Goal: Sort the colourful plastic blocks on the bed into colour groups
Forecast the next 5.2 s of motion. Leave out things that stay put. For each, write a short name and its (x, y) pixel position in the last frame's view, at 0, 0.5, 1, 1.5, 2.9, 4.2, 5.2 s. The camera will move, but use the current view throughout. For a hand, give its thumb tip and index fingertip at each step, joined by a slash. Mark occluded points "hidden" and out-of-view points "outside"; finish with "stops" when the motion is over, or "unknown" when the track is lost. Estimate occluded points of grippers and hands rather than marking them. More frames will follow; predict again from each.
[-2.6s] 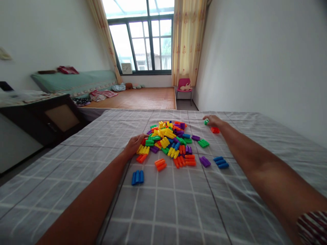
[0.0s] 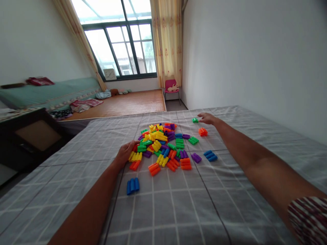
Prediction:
blue plastic block: (211, 156) (211, 156) (211, 156) (211, 156) (215, 129) hidden (197, 153)
orange plastic block: (185, 164) (185, 164) (185, 164) (185, 164) (185, 164) (189, 157) (209, 131)
right hand: (198, 122)/(196, 117) (197, 127)/(193, 120) (204, 137)/(200, 130) (203, 131)/(199, 125) (213, 127)/(216, 127) (192, 154)/(189, 148) (210, 135)/(208, 127)

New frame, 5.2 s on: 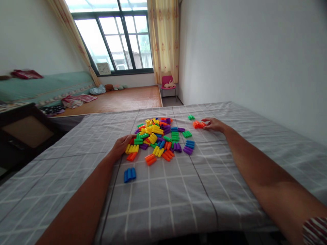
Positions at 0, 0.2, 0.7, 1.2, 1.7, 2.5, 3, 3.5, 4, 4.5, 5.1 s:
blue plastic block: (190, 144) (190, 144) (190, 144) (190, 144) (190, 144) (190, 144) (190, 145) (171, 143) stops
orange plastic block: (168, 155) (168, 155) (168, 155) (168, 158) (184, 124) hidden hidden hidden (200, 130) stops
purple plastic block: (188, 150) (188, 150) (188, 150) (188, 150) (188, 150) (188, 150) (188, 152) (171, 149) stops
right hand: (204, 128)/(201, 121) (201, 120)/(198, 114) (170, 162)/(162, 153) (170, 166)/(163, 158) (185, 125)/(186, 125) (179, 138)/(177, 130) (188, 146)/(181, 135) (168, 132)/(165, 128) (181, 121)/(181, 118) (201, 134)/(205, 130) (196, 126)/(201, 131)

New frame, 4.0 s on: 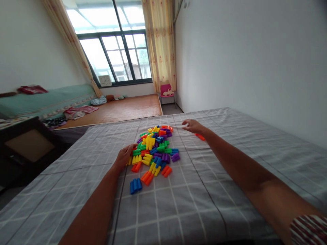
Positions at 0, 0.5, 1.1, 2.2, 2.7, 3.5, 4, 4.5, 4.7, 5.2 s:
purple plastic block: hidden hidden hidden (167, 130) (176, 128) (216, 128) stops
right hand: (182, 129)/(182, 126) (203, 141)/(206, 137) (198, 133)/(202, 138) (168, 134)/(164, 129) (177, 131)/(175, 128) (214, 130)/(215, 126) (214, 130)/(215, 127) (215, 130)/(216, 127) (215, 130)/(216, 127) (218, 127)/(219, 127)

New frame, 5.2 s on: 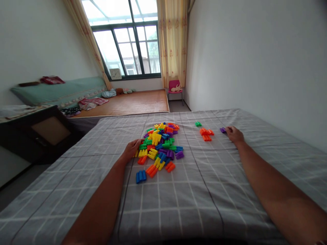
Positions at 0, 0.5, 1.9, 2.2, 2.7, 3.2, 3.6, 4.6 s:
blue plastic block: hidden hidden (166, 137) (166, 137) (175, 136) (184, 142) stops
right hand: (226, 129)/(226, 129) (186, 140)/(184, 138) (175, 142)/(174, 141) (165, 139)/(164, 135) (175, 139)/(175, 134) (185, 143)/(186, 141) (188, 139)/(187, 140) (186, 145)/(185, 143)

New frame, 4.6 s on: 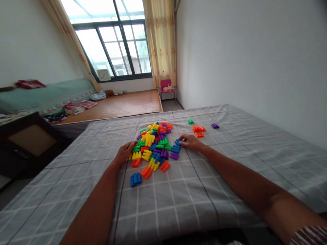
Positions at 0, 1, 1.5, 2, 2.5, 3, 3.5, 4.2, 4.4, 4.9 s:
blue plastic block: (178, 142) (178, 143) (179, 142) (179, 143) (179, 143) (183, 144) (227, 138) (233, 141) stops
left hand: (136, 143)/(139, 143) (136, 143)/(139, 142) (136, 143)/(139, 143) (131, 144)/(134, 141) (132, 143)/(134, 145) (120, 144)/(124, 145) (121, 144)/(124, 147) stops
right hand: (180, 144)/(179, 141) (180, 143)/(180, 140) (180, 143)/(180, 141) (181, 144)/(181, 141) (180, 144)/(180, 141) (184, 145)/(184, 143) (228, 136)/(229, 135) (234, 141)/(235, 139) (234, 141)/(235, 139) (184, 151)/(182, 149)

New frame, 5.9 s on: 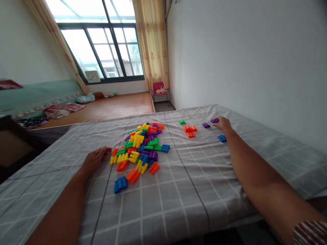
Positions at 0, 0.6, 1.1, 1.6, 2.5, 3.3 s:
purple plastic block: (215, 121) (211, 125) (209, 128) stops
purple plastic block: hidden hidden (154, 157) (163, 138) (206, 125) (204, 127)
right hand: (213, 125)/(214, 122) (213, 126)/(212, 123) (164, 150)/(160, 148) (167, 142)/(162, 136) (208, 127)/(204, 120) (166, 149)/(162, 148)

